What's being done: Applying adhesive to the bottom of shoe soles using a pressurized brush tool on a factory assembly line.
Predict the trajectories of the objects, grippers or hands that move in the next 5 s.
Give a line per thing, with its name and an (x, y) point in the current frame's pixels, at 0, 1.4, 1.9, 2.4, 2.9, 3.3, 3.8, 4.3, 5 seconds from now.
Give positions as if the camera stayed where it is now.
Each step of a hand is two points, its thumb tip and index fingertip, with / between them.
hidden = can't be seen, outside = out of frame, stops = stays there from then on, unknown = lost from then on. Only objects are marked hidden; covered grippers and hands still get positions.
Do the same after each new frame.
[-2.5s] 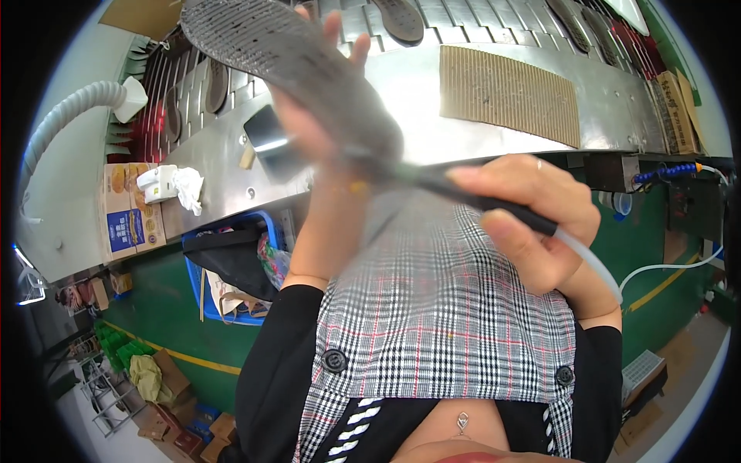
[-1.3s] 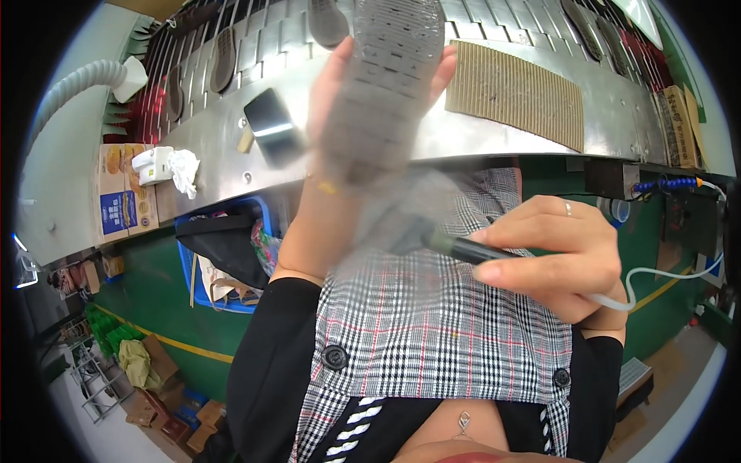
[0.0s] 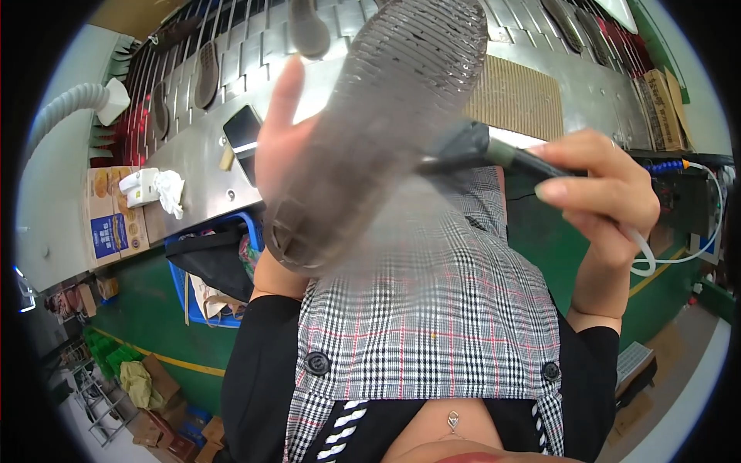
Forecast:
black glue brush with hose: (509, 157) (560, 101) (560, 89) (460, 127) (431, 199) (442, 162) (437, 178) (442, 183) (461, 212)
dark brown shoe sole: (376, 133) (507, 11) stops
dark brown shoe sole: hidden outside (353, 71) (354, 89) (302, 69) (278, 73) (299, 79) (344, 93) (357, 122)
left hand: (287, 70)/(404, 59) (414, 5)/outside (303, 63)/(345, 36) (330, 94)/(361, 60) (260, 94)/(289, 34) (228, 94)/(263, 19) (226, 81)/(281, 9) (291, 62)/(366, 39) (301, 72)/(378, 60)
right hand: (559, 220)/(543, 188) (535, 123)/(541, 110) (546, 118)/(545, 97) (475, 156)/(463, 115) (454, 229)/(438, 185) (471, 195)/(456, 152) (474, 209)/(454, 170) (482, 226)/(457, 201) (519, 245)/(487, 225)

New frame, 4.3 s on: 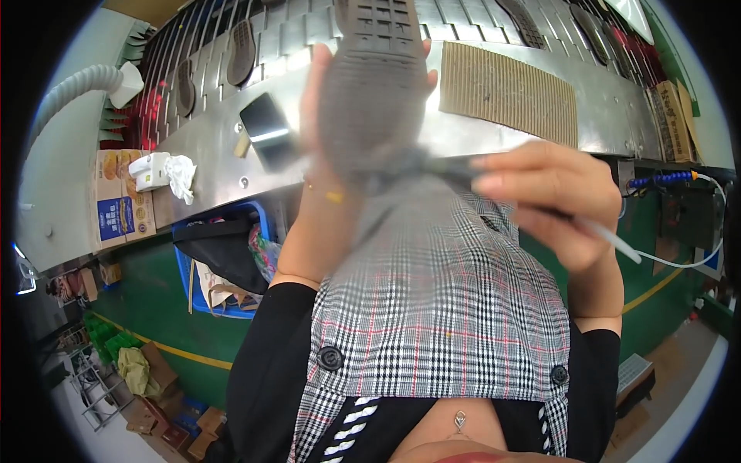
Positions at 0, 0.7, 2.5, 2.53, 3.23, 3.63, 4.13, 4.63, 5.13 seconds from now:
black glue brush with hose: (469, 176) (485, 206) (494, 117) (493, 116) (459, 192) (454, 181) (444, 201) (442, 207) (465, 193)
dark brown shoe sole: (373, 83) (383, 113) (401, 73) (401, 73) (355, 67) (338, 61) (329, 72) (347, 76) (377, 93)
left hand: (319, 50)/(395, 33) (327, 61)/(405, 54) (399, 65)/(424, 31) (400, 65)/(417, 29) (316, 60)/(341, 13) (278, 62)/(315, 16) (291, 56)/(317, 20) (287, 49)/(340, 7) (311, 50)/(392, 34)
right hand: (505, 220)/(484, 194) (539, 241)/(512, 219) (511, 148)/(509, 103) (511, 155)/(508, 108) (494, 215)/(485, 168) (484, 226)/(476, 180) (471, 252)/(460, 218) (479, 258)/(455, 238) (514, 252)/(488, 241)

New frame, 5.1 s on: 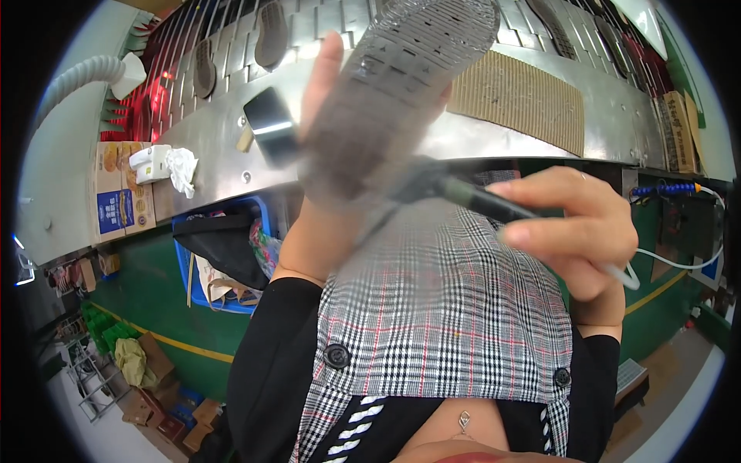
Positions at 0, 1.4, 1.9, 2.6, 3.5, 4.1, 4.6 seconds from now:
black glue brush with hose: (480, 201) (554, 158) (521, 145) (555, 140) (553, 76) (550, 96) (547, 99)
dark brown shoe sole: (391, 93) (425, 91) (419, 58) (414, 75) (420, 79) (504, 18) (516, 8)
dark brown shoe sole: outside outside outside outside outside outside (423, 6)
left hand: (324, 45)/(409, 32) (286, 61)/(401, 32) (300, 45)/(424, 17) (279, 47)/(404, 32) (327, 58)/(413, 49) outside/(495, 6) (429, 30)/(417, 17)
right hand: (526, 262)/(503, 251) (597, 218)/(581, 190) (565, 202)/(552, 176) (591, 197)/(578, 168) (546, 119)/(545, 91) (526, 122)/(535, 107) (521, 125)/(531, 107)

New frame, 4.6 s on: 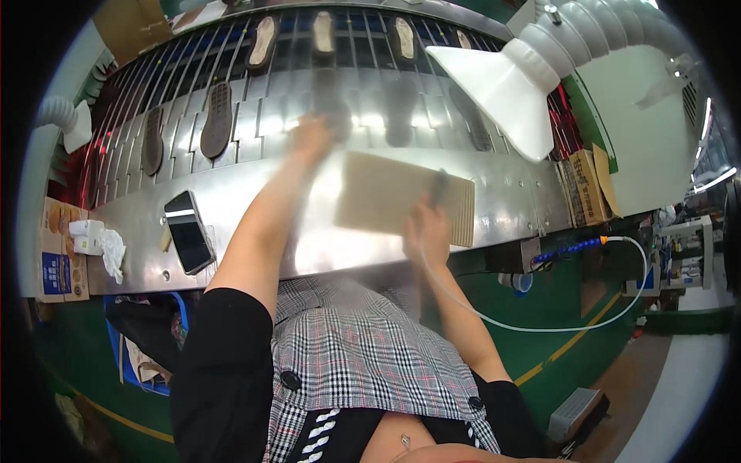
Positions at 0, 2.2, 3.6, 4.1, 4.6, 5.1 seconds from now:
black glue brush with hose: (437, 194) (305, 299) (306, 317) (303, 319) (319, 317) (331, 292)
dark brown shoe sole: (331, 104) (251, 199) (222, 204) (254, 215) (266, 231) (261, 239)
left hand: (334, 129)/(325, 115) (219, 227)/(270, 178) (166, 209)/(208, 149) (203, 187)/(262, 156) (231, 192)/(298, 177) (219, 195)/(283, 193)
right hand: (410, 223)/(419, 206) (316, 320)/(312, 290) (336, 337)/(319, 315) (344, 344)/(318, 335) (363, 342)/(342, 329) (382, 337)/(359, 323)

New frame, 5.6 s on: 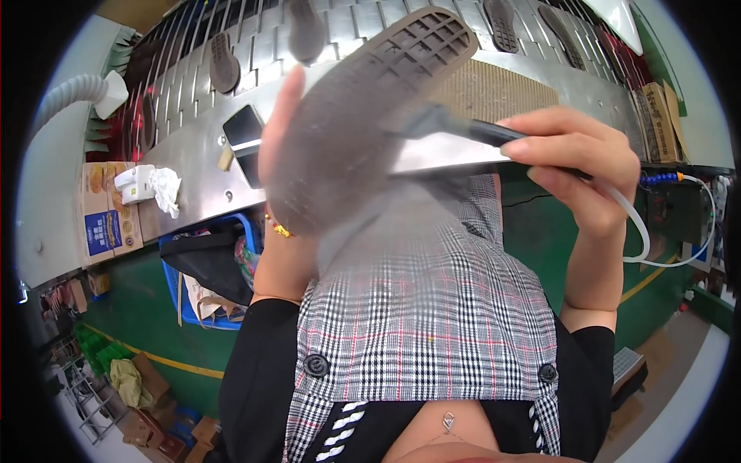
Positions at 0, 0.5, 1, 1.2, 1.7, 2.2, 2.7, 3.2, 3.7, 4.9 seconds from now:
black glue brush with hose: (492, 134) (519, 68) (443, 84) (425, 87) (429, 135) (427, 161) (419, 163) (416, 186) (405, 194) (472, 178)
dark brown shoe sole: (359, 122) (355, 124) (341, 90) (347, 86) (334, 70) (317, 68) (308, 66) (297, 77) (308, 88) (358, 100)
left hand: (293, 69)/(379, 57) (312, 114)/(360, 85) (316, 77)/(358, 49) (329, 81)/(373, 53) (324, 82)/(352, 37) (309, 79)/(334, 33) (297, 69)/(319, 29) (265, 76)/(299, 39) (267, 71)/(308, 37) (321, 66)/(389, 53)
right hand: (538, 188)/(522, 161) (601, 119)/(559, 71) (527, 82)/(480, 75) (495, 85)/(455, 83) (477, 155)/(457, 124) (472, 174)/(448, 146) (455, 174)/(437, 148) (431, 199)/(419, 170) (431, 224)/(419, 199) (517, 230)/(501, 212)

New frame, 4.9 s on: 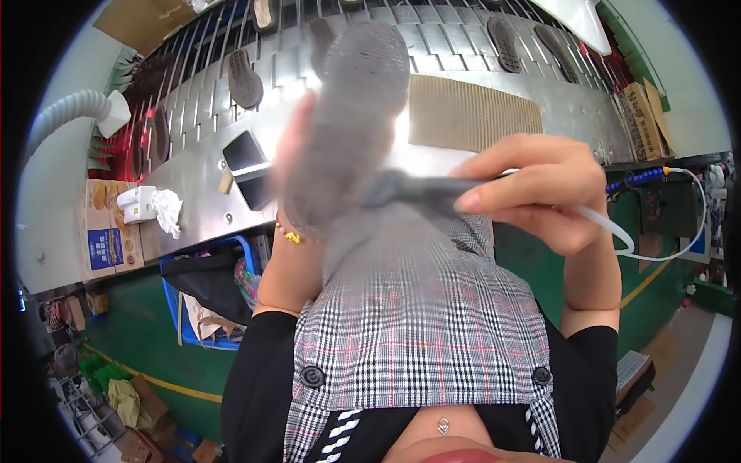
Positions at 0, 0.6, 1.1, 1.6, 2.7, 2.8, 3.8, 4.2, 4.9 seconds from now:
black glue brush with hose: (446, 190) (447, 206) (469, 181) (535, 126) (379, 233) (373, 227) (426, 188) (435, 187) (395, 238)
dark brown shoe sole: (347, 127) (360, 133) (356, 138) (356, 126) (234, 119) (236, 117) (300, 118) (316, 125) (265, 114)
left hand: (313, 97)/(373, 83) (308, 107)/(376, 96) (293, 104)/(374, 65) (296, 104)/(374, 88) (180, 152)/(206, 71) (179, 153)/(205, 73) (229, 106)/(287, 43) (240, 102)/(297, 43) (229, 130)/(249, 67)
right hand: (491, 233)/(472, 217) (510, 232)/(493, 213) (531, 213)/(509, 193) (602, 158)/(574, 122) (419, 270)/(392, 253) (419, 261)/(395, 242) (461, 174)/(447, 174) (480, 142)/(452, 160) (428, 272)/(418, 240)

